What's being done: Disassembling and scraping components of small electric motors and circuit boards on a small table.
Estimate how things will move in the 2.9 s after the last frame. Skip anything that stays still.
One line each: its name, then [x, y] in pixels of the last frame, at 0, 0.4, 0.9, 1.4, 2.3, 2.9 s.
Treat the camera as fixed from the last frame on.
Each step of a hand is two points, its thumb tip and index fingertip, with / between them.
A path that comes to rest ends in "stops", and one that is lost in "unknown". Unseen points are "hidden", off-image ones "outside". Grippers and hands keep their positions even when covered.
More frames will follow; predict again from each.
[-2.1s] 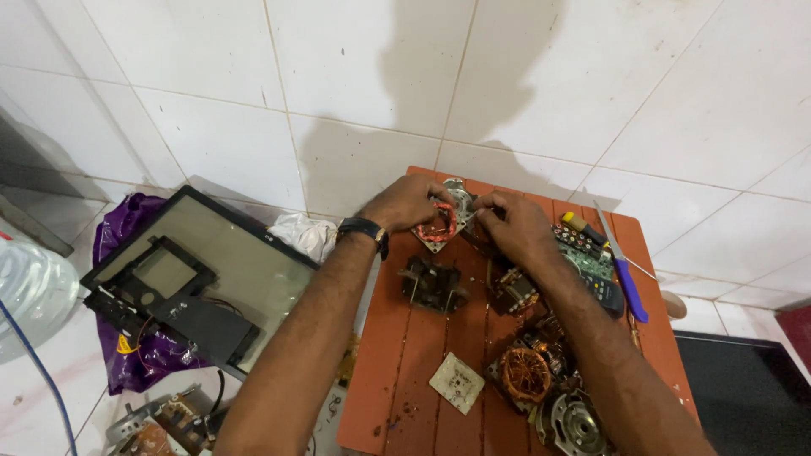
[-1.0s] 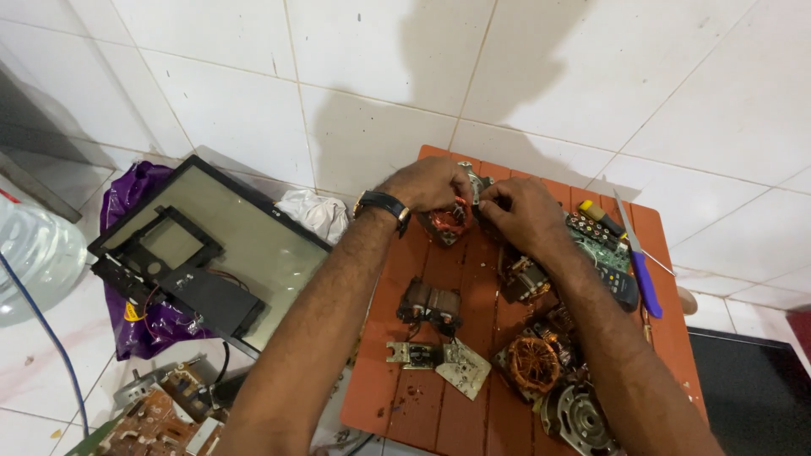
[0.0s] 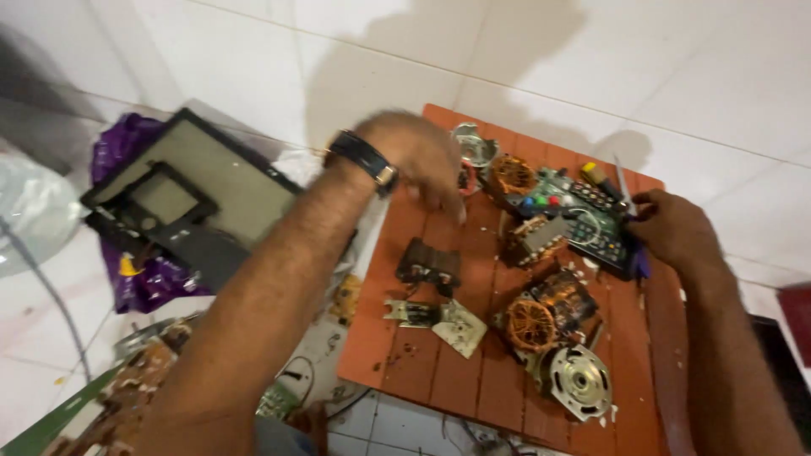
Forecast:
knife with purple handle: [632, 218] [670, 183] [480, 210] [456, 199] [450, 198] [576, 153]
brown wrapped motor coil: [428, 265] [438, 258] [454, 219] [452, 222] [450, 221] [464, 222]
flat metal bracket: [413, 313] [423, 306] [460, 269] stops
left hand: [464, 213]/[437, 201] [448, 272]/[439, 245] [438, 243]/[430, 212] [440, 248]/[430, 233] [448, 246]/[431, 233] [451, 198]/[415, 190]
right hand: [624, 226]/[633, 204] [667, 185]/[665, 171] [491, 230]/[492, 222] [470, 229]/[479, 225] [464, 236]/[472, 226] [566, 178]/[578, 168]

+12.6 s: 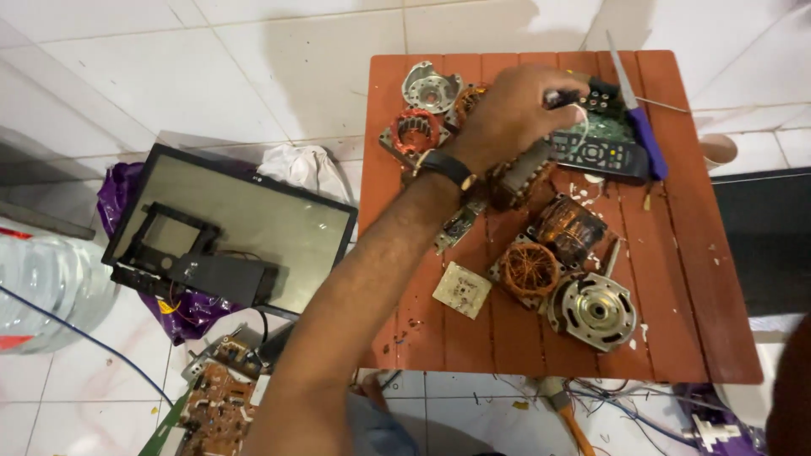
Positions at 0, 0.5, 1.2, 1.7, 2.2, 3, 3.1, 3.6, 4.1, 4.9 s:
circuit board strip with coloured buttons: [561, 98] [543, 106] [525, 124] [545, 128] [534, 139] [536, 123] [534, 119] [538, 117] [538, 118] [531, 124]
left hand: [581, 112]/[584, 92] [568, 134]/[560, 61] [539, 116]/[533, 125] [531, 123]/[538, 124] [530, 116]/[540, 106] [529, 106]/[523, 115] [524, 103]/[523, 112] [521, 100]/[527, 103] [521, 101]/[525, 103] [480, 61]/[480, 78]
right hand: [653, 19]/[638, 72] [562, 112]/[558, 118] [555, 128]/[546, 124] [560, 123]/[552, 117] [551, 131]/[543, 124] [553, 121]/[541, 120] [556, 113]/[546, 120] [562, 105]/[547, 114] [561, 105]/[547, 109] [579, 86]/[573, 102]

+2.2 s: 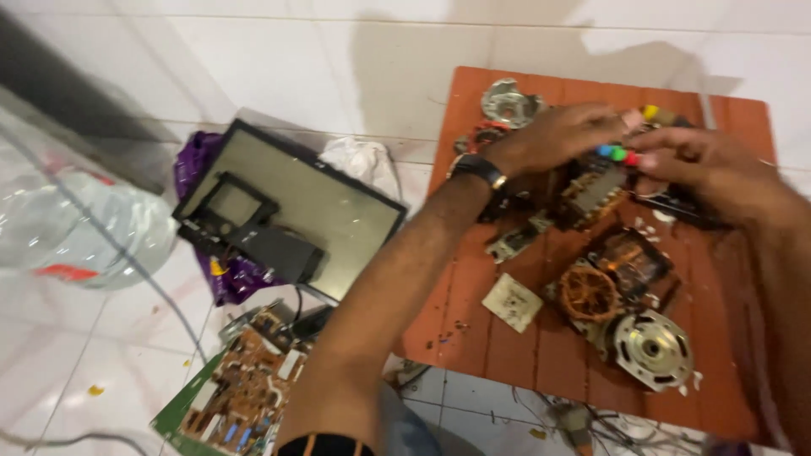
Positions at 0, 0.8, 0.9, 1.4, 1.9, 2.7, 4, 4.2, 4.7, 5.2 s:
knife with purple handle: [707, 114] [707, 114] [707, 114] [707, 114] [707, 114] [707, 114] [745, 86] [709, 106] [657, 117] [653, 115]
brown wrapped motor coil: [504, 203] [504, 203] [504, 203] [504, 203] [504, 203] [504, 203] [628, 100] [636, 107] [626, 109] [621, 112]
circuit board strip with coloured buttons: [621, 158] [626, 143] [625, 139] [630, 138] [629, 139] [617, 145] hidden hidden hidden hidden
left hand: [631, 134]/[631, 128] [627, 124]/[614, 134] [623, 121]/[615, 131] [625, 117]/[621, 122] [620, 118]/[618, 123] [586, 75]/[577, 93] [628, 117]/[622, 92] [638, 130]/[629, 104] [635, 128]/[618, 106] [631, 124]/[614, 110]
right hand: [640, 154]/[630, 147] [644, 145]/[629, 142] [649, 137]/[635, 143] [657, 130]/[637, 136] [657, 129]/[638, 131] [677, 114]/[665, 129] [744, 108]/[733, 106] [706, 127]/[703, 127] [663, 140]/[672, 139] [651, 136]/[668, 133]

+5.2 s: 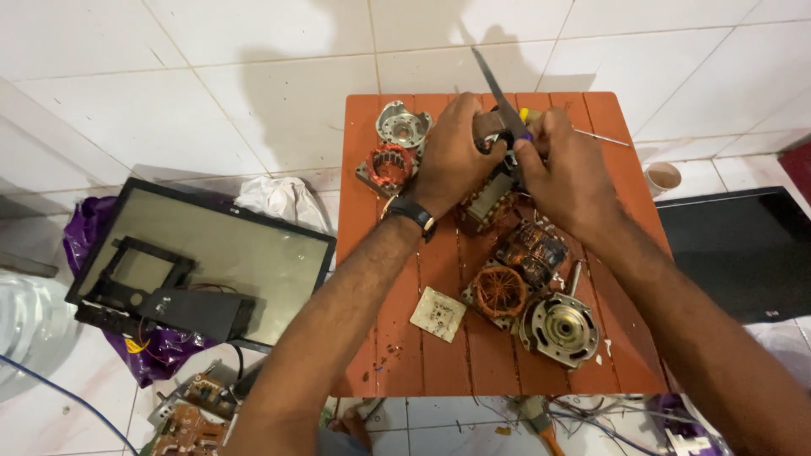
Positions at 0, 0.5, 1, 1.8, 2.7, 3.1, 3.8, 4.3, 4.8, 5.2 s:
knife with purple handle: [516, 124] [511, 125] [514, 120] [558, 104] [528, 121] [516, 125] [522, 131] [532, 116] [528, 109] [529, 110]
left hand: [500, 135]/[481, 125] [495, 134]/[475, 125] [492, 131]/[474, 124] [490, 136]/[468, 133] stops
right hand: [518, 143]/[532, 139] [516, 142]/[531, 136] [515, 140]/[531, 131] [565, 101]/[550, 107] [541, 137]/[527, 123] [540, 144]/[517, 113] [543, 149]/[519, 122] [548, 136]/[527, 106] [546, 134]/[525, 109] [541, 130]/[520, 99]

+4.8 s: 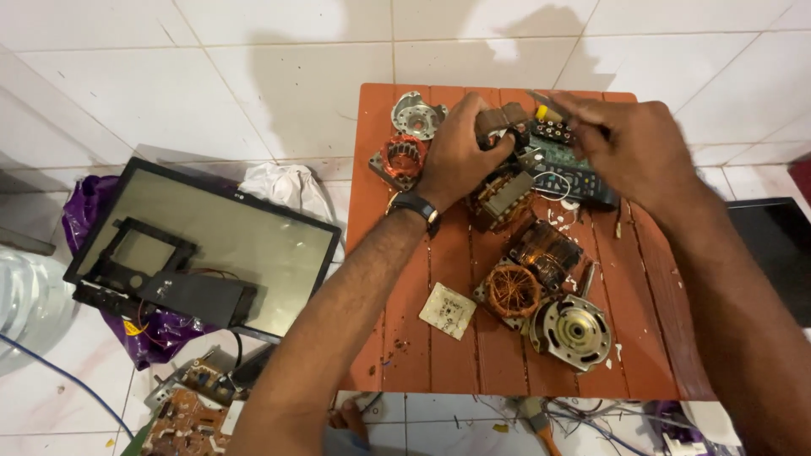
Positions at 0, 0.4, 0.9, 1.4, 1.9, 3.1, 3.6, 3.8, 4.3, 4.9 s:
knife with purple handle: [554, 106] [556, 107] [526, 129] [525, 123] [539, 113] [517, 127] [516, 134] [514, 126] [516, 124] [501, 138]
right hand: [571, 133]/[550, 106] [567, 129]/[546, 96] [540, 139]/[547, 134] [543, 135]/[552, 134] [556, 130]/[562, 128] [534, 141]/[509, 118] [536, 142]/[510, 121] [535, 142]/[509, 120] [532, 145]/[505, 124] [530, 144]/[497, 124]

